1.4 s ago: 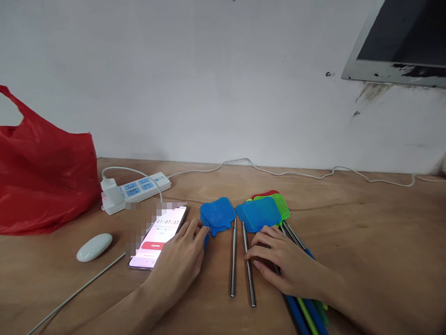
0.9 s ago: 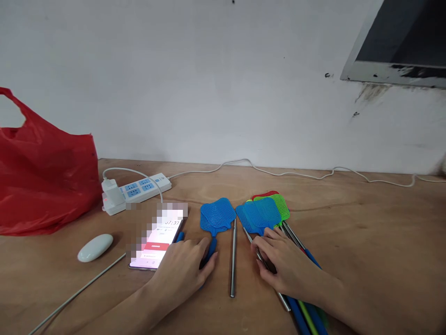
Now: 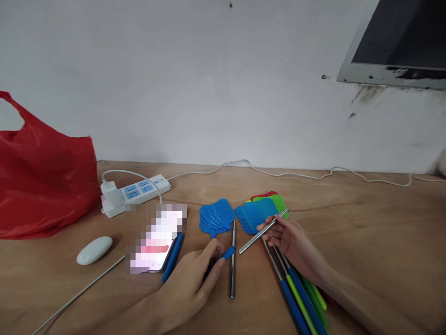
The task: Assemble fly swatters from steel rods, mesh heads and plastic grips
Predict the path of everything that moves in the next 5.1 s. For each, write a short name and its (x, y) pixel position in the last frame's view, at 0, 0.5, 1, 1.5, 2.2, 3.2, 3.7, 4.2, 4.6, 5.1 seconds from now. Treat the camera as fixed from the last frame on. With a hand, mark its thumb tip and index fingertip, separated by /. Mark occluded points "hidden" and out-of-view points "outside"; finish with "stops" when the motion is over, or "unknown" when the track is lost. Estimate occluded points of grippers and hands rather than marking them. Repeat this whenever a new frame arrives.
telescopic steel rod: (262, 233) (260, 232) (254, 239) (248, 241) (279, 233) (255, 271) (257, 271) (261, 255) (264, 253) (255, 268)
blue plastic grip: (216, 262) (217, 263) (215, 262) (216, 261) (309, 278) (303, 288) (310, 291) (309, 273) (310, 272) (308, 291)
left hand: (223, 259)/(224, 265) (224, 262)/(224, 268) (223, 259)/(224, 260) (223, 260)/(224, 260) (227, 257)/(224, 271) (233, 264)/(231, 277) (233, 259)/(226, 282) (212, 230)/(205, 251) (205, 223)/(197, 243) (230, 253)/(222, 275)
right hand: (274, 215)/(269, 224) (275, 215)/(267, 222) (262, 232)/(255, 234) (263, 231)/(258, 233) (273, 216)/(268, 228) (251, 285)/(251, 286) (255, 278)/(259, 294) (261, 258)/(258, 273) (263, 252)/(259, 271) (250, 271)/(244, 287)

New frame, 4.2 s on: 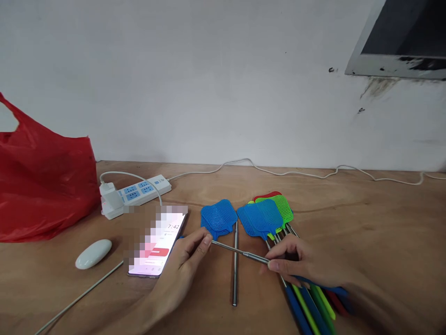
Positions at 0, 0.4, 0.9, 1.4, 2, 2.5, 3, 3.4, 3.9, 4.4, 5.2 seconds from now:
telescopic steel rod: (266, 262) (268, 260) (260, 276) (259, 274) (269, 228) (275, 226) (273, 227) (273, 227) (272, 228) (272, 228) (266, 264)
blue plastic grip: (318, 285) (320, 284) (318, 305) (318, 299) (311, 270) (307, 272) (304, 274) (304, 274) (305, 274) (305, 275) (321, 292)
blue mesh swatter head: (216, 220) (216, 220) (216, 220) (216, 220) (216, 220) (216, 220) (216, 216) (205, 227) (212, 240) (213, 242) (213, 235)
left hand: (213, 235)/(206, 257) (206, 227)/(197, 248) (232, 259)/(224, 282) (229, 258)/(220, 280) (223, 253)/(222, 264) (216, 260)/(222, 249) (222, 262)/(221, 236) (217, 257)/(220, 234) (222, 259)/(218, 230) (221, 260)/(213, 230) (217, 244)/(209, 214)
right hand: (266, 265)/(262, 280) (268, 259)/(263, 278) (254, 280)/(247, 296) (259, 279)/(262, 289) (272, 229)/(261, 233) (274, 222)/(269, 232) (271, 226)/(266, 236) (272, 225)/(265, 235) (271, 227)/(265, 237) (271, 226)/(266, 237) (269, 265)/(256, 267)

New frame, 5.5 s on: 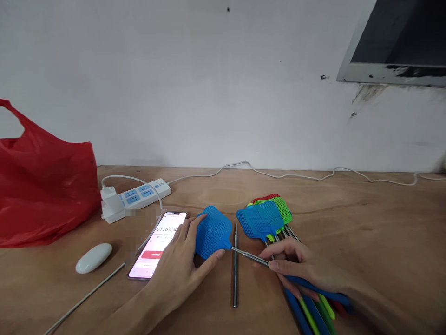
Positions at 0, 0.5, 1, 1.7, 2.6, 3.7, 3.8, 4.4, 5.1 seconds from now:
telescopic steel rod: (265, 263) (265, 260) (266, 257) (268, 257) (271, 260) (268, 241) (262, 242) (256, 250) (288, 253)
blue plastic grip: (318, 289) (317, 289) (317, 286) (318, 287) (324, 290) (240, 274) (231, 271) (223, 275) (298, 304)
blue mesh swatter head: (213, 234) (209, 232) (207, 232) (206, 232) (214, 237) (301, 206) (304, 207) (303, 215) (279, 197)
left hand: (218, 248)/(209, 216) (217, 245)/(198, 206) (206, 232)/(195, 209) (207, 231)/(195, 209) (213, 239)/(203, 209) (230, 256)/(230, 277) (234, 262)/(233, 283) (236, 274)/(229, 297) (216, 256)/(222, 263)
right hand: (268, 263)/(256, 264) (266, 264)/(255, 260) (265, 263)/(253, 257) (263, 263)/(251, 247) (265, 269)/(257, 260) (280, 218)/(273, 226) (278, 221)/(269, 226) (277, 230)/(275, 234) (278, 219)/(275, 228)

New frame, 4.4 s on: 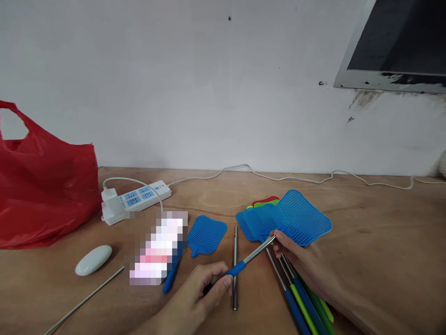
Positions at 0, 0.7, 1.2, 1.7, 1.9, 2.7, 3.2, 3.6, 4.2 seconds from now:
telescopic steel rod: (256, 252) (287, 256) (278, 269) (279, 259) (274, 260) hidden hidden hidden hidden
blue plastic grip: (224, 277) (297, 307) (297, 315) (299, 305) (296, 304) (300, 325) stops
blue plastic grip: (173, 269) (173, 269) (173, 269) (173, 269) (173, 269) (173, 269) (173, 269) (184, 253) (205, 266)
blue mesh swatter head: (302, 218) (279, 200) (255, 218) (259, 219) (251, 220) stops
blue mesh swatter head: (206, 234) (206, 234) (207, 233) (206, 233) (207, 233) (215, 228) stops
left hand: (237, 277)/(229, 300) (217, 258)/(222, 265) (208, 256)/(210, 259) (211, 259)/(213, 257) (211, 259)/(214, 255) (212, 264)/(216, 249) (210, 267)/(214, 246) (205, 269)/(216, 248) (209, 264)/(211, 262)
right hand: (277, 233)/(275, 236) (278, 221)/(275, 230) (261, 246)/(262, 230) (270, 233)/(274, 231) (271, 234)/(272, 238) (269, 273)/(239, 257) (269, 281)/(234, 256) (266, 279)/(238, 262) (263, 275)/(240, 266)

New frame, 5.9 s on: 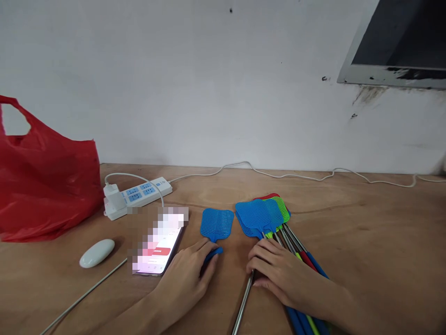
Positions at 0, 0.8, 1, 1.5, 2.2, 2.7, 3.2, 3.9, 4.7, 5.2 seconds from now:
telescopic steel rod: (246, 294) (249, 255) (255, 240) (250, 246) (245, 256) (240, 256) (244, 253) (247, 253) (290, 248) (279, 248)
blue plastic grip: (208, 258) (210, 255) (211, 254) (210, 257) (214, 267) (210, 267) (213, 263) (217, 262) (303, 292) (295, 286)
blue mesh swatter head: (217, 224) (217, 224) (217, 224) (217, 224) (217, 224) (217, 224) (217, 224) (217, 224) (220, 227) (231, 242)
left hand: (217, 255)/(222, 257) (217, 252)/(222, 252) (217, 253)/(222, 253) (219, 257)/(224, 255) (225, 265)/(233, 262) (227, 267)/(233, 263) (230, 263)/(234, 261) (231, 265)/(237, 260) (220, 253)/(221, 231) (227, 263)/(228, 237)
right hand: (254, 281)/(250, 279) (268, 252)/(260, 252) (269, 241)/(264, 241) (269, 247)/(264, 246) (267, 255)/(256, 247) (261, 251)/(260, 254) (269, 245)/(268, 253) (272, 246)/(271, 259) (282, 216)/(277, 228) (268, 229)/(264, 227)

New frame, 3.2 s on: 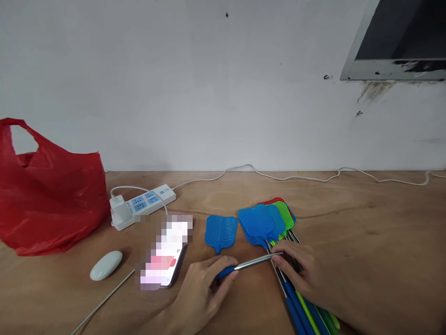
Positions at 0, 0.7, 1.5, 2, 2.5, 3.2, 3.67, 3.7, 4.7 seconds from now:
telescopic steel rod: (249, 263) (252, 264) (296, 259) (285, 258) (285, 259) (279, 268) (283, 280) (284, 279) (294, 296)
blue plastic grip: (219, 276) (222, 276) (312, 310) (306, 303) (307, 301) (325, 307) (334, 325) (335, 324) (343, 331)
blue mesh swatter head: (221, 232) (221, 232) (224, 236) (236, 250) (233, 251) (220, 234) (223, 239) (222, 237) (229, 248)
left hand: (236, 275)/(240, 272) (237, 276)/(242, 271) (225, 263)/(226, 239) (233, 273)/(233, 245) (233, 269)/(228, 238) (219, 240)/(218, 240) (220, 243)/(219, 243) (219, 243)/(218, 243) (226, 250)/(228, 243)
right hand: (275, 256)/(273, 263) (277, 257)/(277, 269) (287, 226)/(282, 237) (273, 239)/(269, 235) (273, 235)/(268, 238) (256, 245)/(255, 257) (258, 254)/(258, 266) (259, 254)/(258, 265) (259, 270)/(262, 282)

